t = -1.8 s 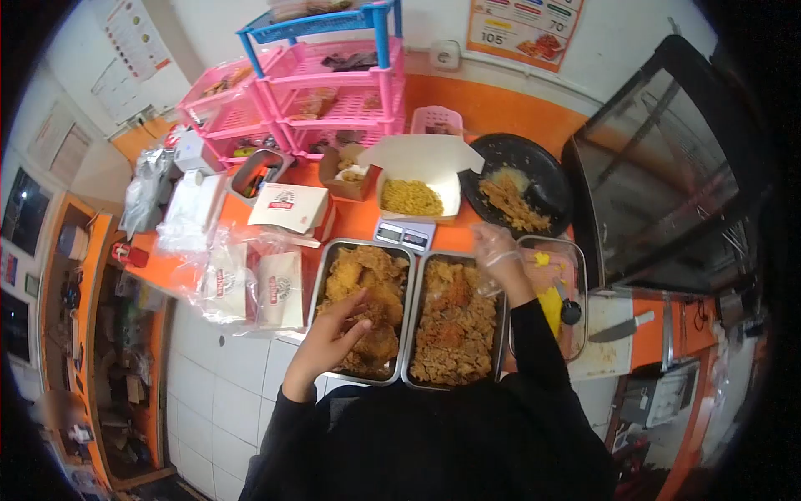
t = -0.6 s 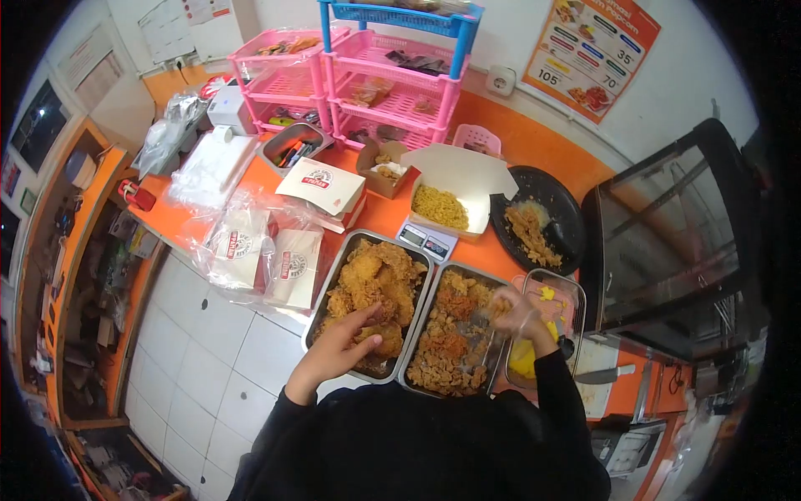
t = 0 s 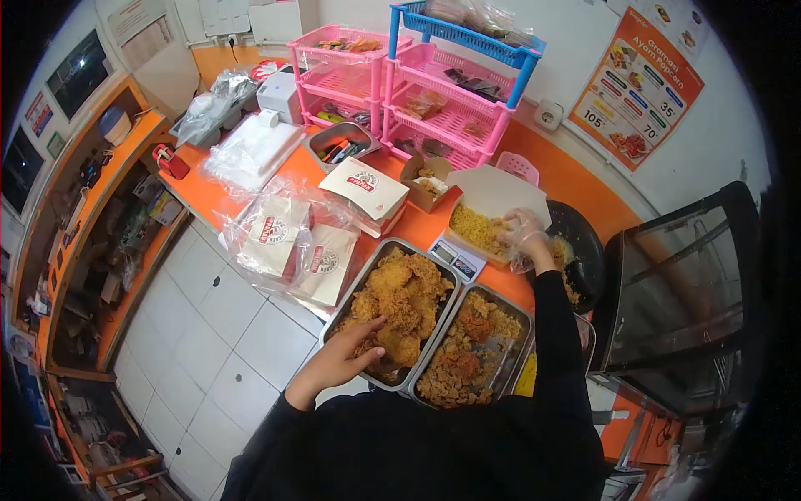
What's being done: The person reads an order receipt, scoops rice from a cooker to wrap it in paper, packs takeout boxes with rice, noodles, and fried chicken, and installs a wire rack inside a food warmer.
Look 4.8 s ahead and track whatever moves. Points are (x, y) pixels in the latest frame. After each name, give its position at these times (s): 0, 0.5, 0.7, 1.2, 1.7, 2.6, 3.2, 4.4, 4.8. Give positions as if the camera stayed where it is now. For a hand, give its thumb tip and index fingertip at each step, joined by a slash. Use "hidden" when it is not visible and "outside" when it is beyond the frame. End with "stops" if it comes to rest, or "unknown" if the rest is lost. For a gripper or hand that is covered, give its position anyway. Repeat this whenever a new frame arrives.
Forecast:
paper takeout box of noodles: (488, 225) (488, 225) (488, 225) (488, 225) (488, 225) (483, 226) (495, 248) (597, 454) (601, 465)
left hand: (383, 351)/(383, 319) (408, 352)/(409, 320) (416, 352)/(419, 319) (413, 353)/(416, 320) (396, 353)/(399, 320) (416, 354)/(421, 321) (424, 324)/(425, 285) (602, 447)/(600, 442) (618, 464)/(612, 458)
right hand: (502, 235)/(511, 220) (494, 353)/(495, 338) (471, 383)/(475, 361) (512, 288)/(516, 285) (508, 225)/(516, 221) (506, 248)/(508, 248) (528, 278)/(521, 266) (615, 468)/(610, 454) (611, 475)/(607, 466)

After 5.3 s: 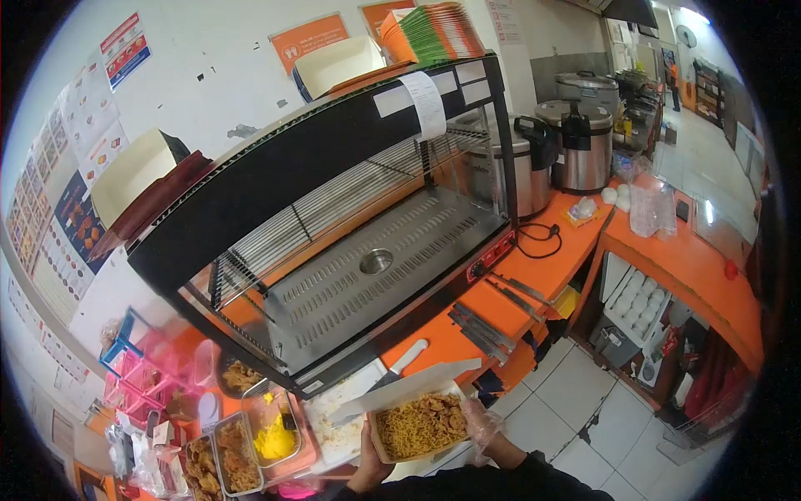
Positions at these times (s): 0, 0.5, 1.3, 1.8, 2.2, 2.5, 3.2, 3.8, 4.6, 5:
paper takeout box of noodles: (417, 421) (422, 416) (355, 423) (274, 456) (198, 475) (186, 462) (181, 457) (174, 455) (174, 467) (174, 468)
small black scoop: (288, 420) (288, 420) (288, 420) (295, 420) (301, 420) (305, 420) (272, 412) stops
left hand: (365, 420)/(387, 409) (369, 414)/(391, 403) (306, 430)/(332, 414) (230, 466)/(252, 456) (164, 478)/(174, 470) (156, 465)/(167, 458) (153, 463)/(163, 455) (150, 464)/(157, 455) (151, 475)/(157, 467) unknown
right hand: (462, 402)/(451, 402) (469, 395)/(461, 399) (381, 404)/(383, 400) (291, 416)/(297, 424) (263, 412)/(266, 403) (281, 403)/(284, 396) (273, 413)/(268, 402) (219, 417)/(222, 417) (212, 428)/(209, 426) (204, 426)/(205, 425)

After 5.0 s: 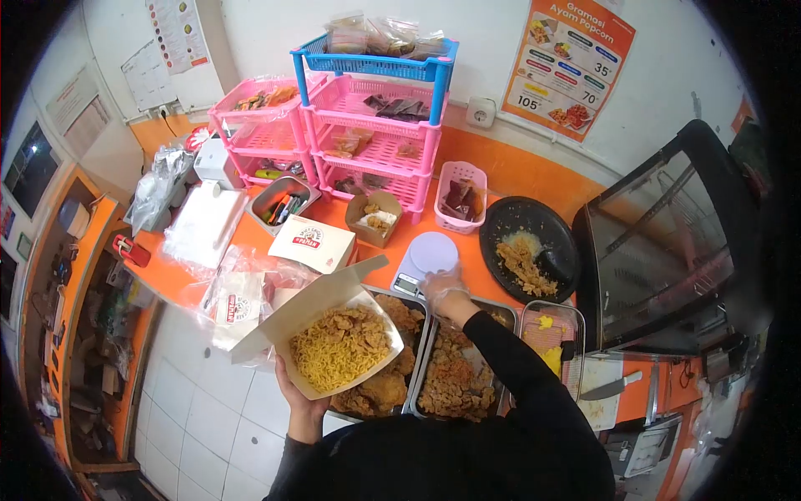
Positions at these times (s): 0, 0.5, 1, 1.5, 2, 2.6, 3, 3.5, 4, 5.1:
paper takeout box of noodles: (334, 342) (335, 345) (359, 295) (418, 259) (393, 246) (407, 248) (408, 254) (399, 256) (390, 254) (384, 245)
digital kitchen scale: (428, 263) (445, 260) (452, 255) (453, 262) stops
small black scoop: (567, 349) (567, 349) (567, 349) (568, 348) (569, 346) (545, 353) (570, 343) (542, 359) (515, 283) (423, 224)
right hand: (431, 293)/(424, 287) (417, 282)/(407, 265) (418, 278)/(410, 260) (551, 347)/(560, 338) (562, 353)/(578, 339) (540, 367)/(538, 356) (568, 340)/(575, 333) (538, 361)/(546, 351) (521, 281)/(512, 274) (444, 251)/(438, 212)

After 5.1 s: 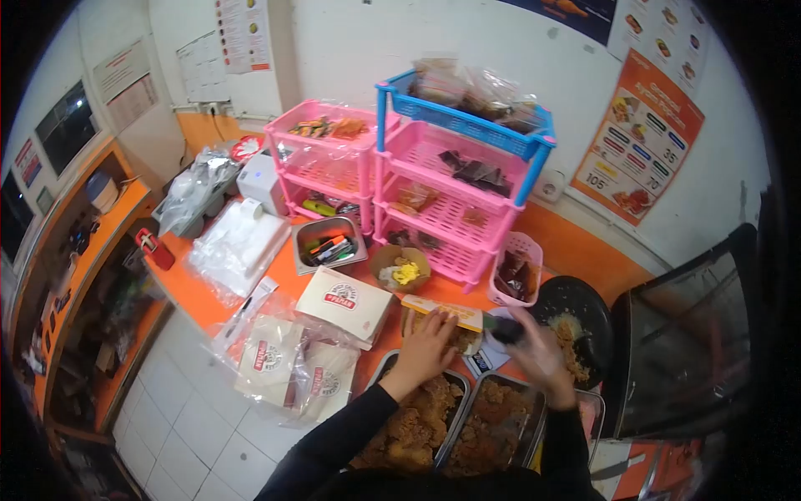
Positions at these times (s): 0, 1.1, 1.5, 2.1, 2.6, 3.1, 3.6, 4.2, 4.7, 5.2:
paper takeout box of noodles: (444, 326) (443, 327) (443, 327) (443, 327) (445, 321) (457, 317) (461, 320) (461, 320) (461, 320) hidden
small black scoop: (504, 329) (570, 434) (570, 434) (570, 434) (570, 434) (570, 434) (570, 434) (570, 434) (570, 434) hidden
dark sauce packet: hidden hidden hidden hidden hidden (517, 263) (540, 286) (420, 257) hidden hidden
small orange condiment packet: (474, 217) (474, 217) (474, 217) (474, 217) (474, 217) (474, 217) (466, 222) (388, 256) (601, 422) hidden
left hand: (453, 350)/(455, 315) (484, 375)/(464, 343) (542, 386)/(537, 356) (499, 321)/(493, 287) (444, 351)/(445, 323) (456, 321)/(454, 292) (475, 230)/(475, 224) (398, 263)/(395, 249) (597, 440)/(625, 420) unknown
right hand: (509, 348)/(513, 308) (476, 378)/(501, 350) (518, 435)/(533, 406) (569, 411)/(576, 390) (482, 257)/(482, 253) (476, 248)/(476, 243) (543, 283)/(543, 282) (437, 249)/(433, 238) outside/(489, 496) outside

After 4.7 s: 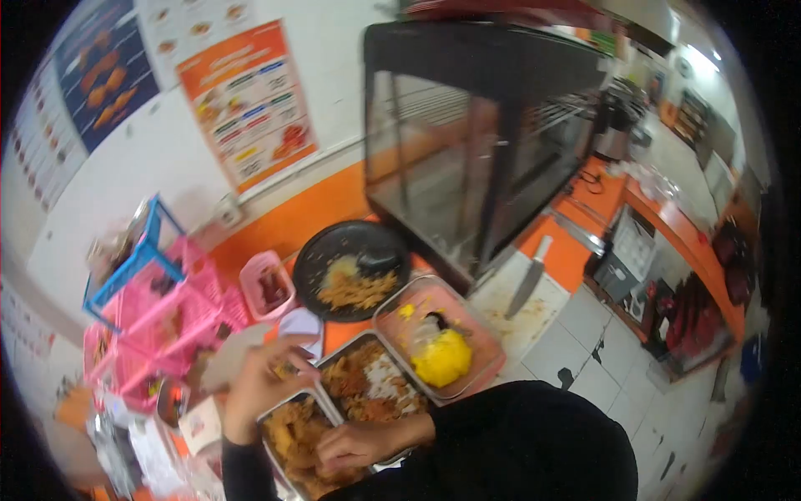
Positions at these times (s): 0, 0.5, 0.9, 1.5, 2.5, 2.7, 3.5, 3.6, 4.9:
metal wire rack: hidden (695, 346) (695, 346) (695, 346) (705, 348) (704, 350) (701, 349) (700, 351) (697, 381)
left hand: (314, 376)/(315, 341) (670, 315)/(675, 296) (681, 287)/(682, 280) (707, 264)/(708, 263) (731, 287)/(728, 287) (731, 289)/(729, 290) (716, 322)/(714, 317) (714, 326)/(712, 319) (714, 325)/(710, 324)
right hand: (328, 470)/(334, 464) (593, 315)/(597, 308) (651, 301)/(650, 307) (702, 326)/(703, 328) (723, 324)/(724, 317) (722, 325)/(723, 319) (724, 324)/(727, 322) (723, 326)/(724, 325) (722, 358)/(719, 362)

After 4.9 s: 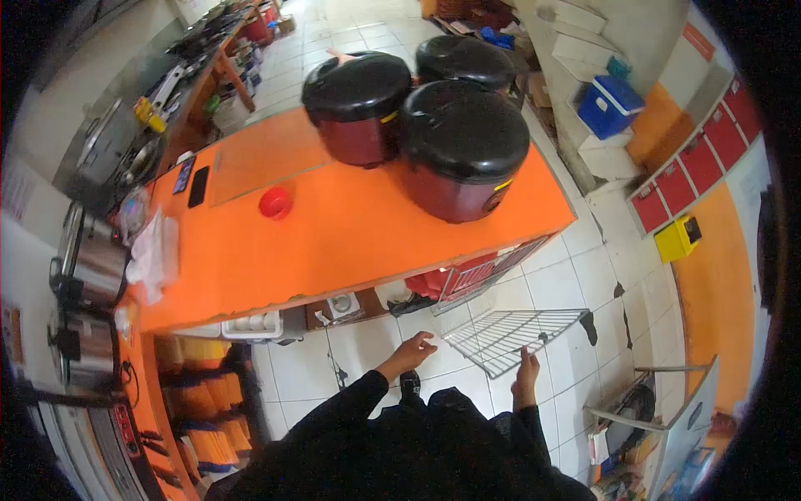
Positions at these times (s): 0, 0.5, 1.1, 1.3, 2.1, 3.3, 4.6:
metal wire rack: (511, 336) (441, 427) (261, 476) outside (168, 478) (164, 485) (134, 471)
left hand: (435, 348)/(431, 334) (384, 484)/(387, 466) outside unknown
right hand: (522, 349)/(521, 352) (395, 498)/(406, 492) (329, 477)/(333, 473) (289, 491)/(307, 487) (136, 490)/(125, 472) (121, 481)/(112, 467) (109, 465)/(110, 462)

